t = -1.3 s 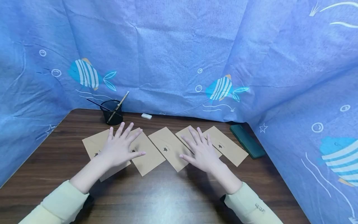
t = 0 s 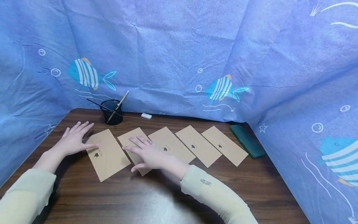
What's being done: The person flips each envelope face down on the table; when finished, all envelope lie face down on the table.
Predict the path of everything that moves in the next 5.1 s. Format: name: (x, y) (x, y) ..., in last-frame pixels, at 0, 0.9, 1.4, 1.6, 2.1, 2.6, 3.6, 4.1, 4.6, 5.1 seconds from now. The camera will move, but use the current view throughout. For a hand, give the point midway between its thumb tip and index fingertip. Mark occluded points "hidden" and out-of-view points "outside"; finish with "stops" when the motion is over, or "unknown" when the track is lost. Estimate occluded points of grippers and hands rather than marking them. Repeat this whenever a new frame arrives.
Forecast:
brown paper envelope: (107, 154) (107, 154) (105, 154) (105, 154) (107, 152) (108, 151) (108, 145) (108, 148) (108, 154) (107, 158)
left hand: (93, 134) (93, 142) (91, 142) (88, 143) (85, 139) (86, 134) (91, 119) (95, 124) (102, 136) (103, 141)
right hand: (126, 160) (124, 175) (124, 176) (124, 176) (121, 170) (113, 166) (113, 155) (118, 155) (121, 163) (121, 167)

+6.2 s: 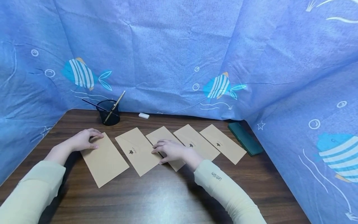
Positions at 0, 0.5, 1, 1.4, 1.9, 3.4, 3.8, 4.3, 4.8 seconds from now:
brown paper envelope: (139, 151) (139, 151) (139, 151) (140, 157) (137, 148) (135, 143) (134, 139) (133, 133) (138, 138)
left hand: (99, 143) (114, 137) (123, 140) (123, 137) (125, 133) (124, 133) (122, 127) (124, 118) (125, 114)
right hand: (154, 159) (155, 159) (155, 160) (155, 160) (151, 157) (132, 154) (133, 150) (137, 141) (143, 137)

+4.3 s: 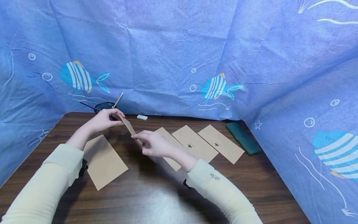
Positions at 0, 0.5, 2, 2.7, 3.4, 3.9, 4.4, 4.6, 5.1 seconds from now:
brown paper envelope: (134, 134) (138, 140) (138, 152) (138, 155) stops
left hand: (122, 121) (123, 117) (130, 136) (130, 141) (130, 142) (130, 142) (138, 138) (145, 138) (153, 137)
right hand: (136, 143) (143, 139) (147, 155) (148, 158) (169, 150) (181, 155) stops

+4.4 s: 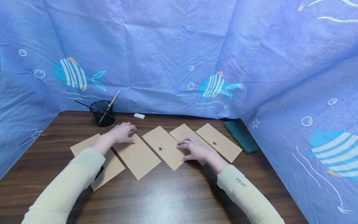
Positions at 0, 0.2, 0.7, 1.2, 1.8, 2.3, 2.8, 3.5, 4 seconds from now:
brown paper envelope: (166, 147) (166, 147) (166, 147) (165, 147) (165, 147) (163, 144) (162, 141) (160, 135) (166, 138)
left hand: (135, 137) (142, 137) (150, 136) (150, 138) (149, 138) (149, 137) (149, 135) (149, 123) (151, 116)
right hand: (179, 155) (179, 155) (179, 155) (179, 155) (174, 155) (159, 154) (159, 151) (165, 140) (170, 134)

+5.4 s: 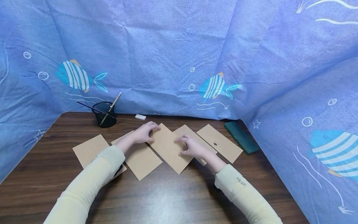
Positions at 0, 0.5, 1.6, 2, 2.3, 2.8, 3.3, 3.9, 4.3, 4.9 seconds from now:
left hand: (157, 135) (157, 137) (157, 139) (157, 139) (157, 139) (158, 139) (172, 138) (176, 138) stops
right hand: (176, 149) (176, 153) (187, 149) (200, 149) (205, 151) (205, 153) (205, 153) (205, 153) (204, 153) (198, 150)

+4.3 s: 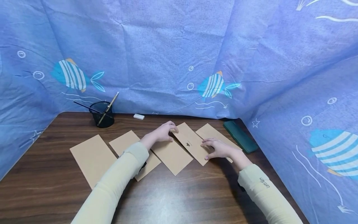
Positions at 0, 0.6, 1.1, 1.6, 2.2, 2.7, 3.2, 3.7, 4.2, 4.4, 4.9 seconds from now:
left hand: (175, 137) (175, 135) (176, 135) (176, 133) (177, 124) (180, 119) (179, 129) (177, 143) (180, 145) stops
right hand: (203, 153) (196, 150) (191, 150) (192, 149) (198, 140) (202, 134) (206, 135) (204, 141) (203, 145) stops

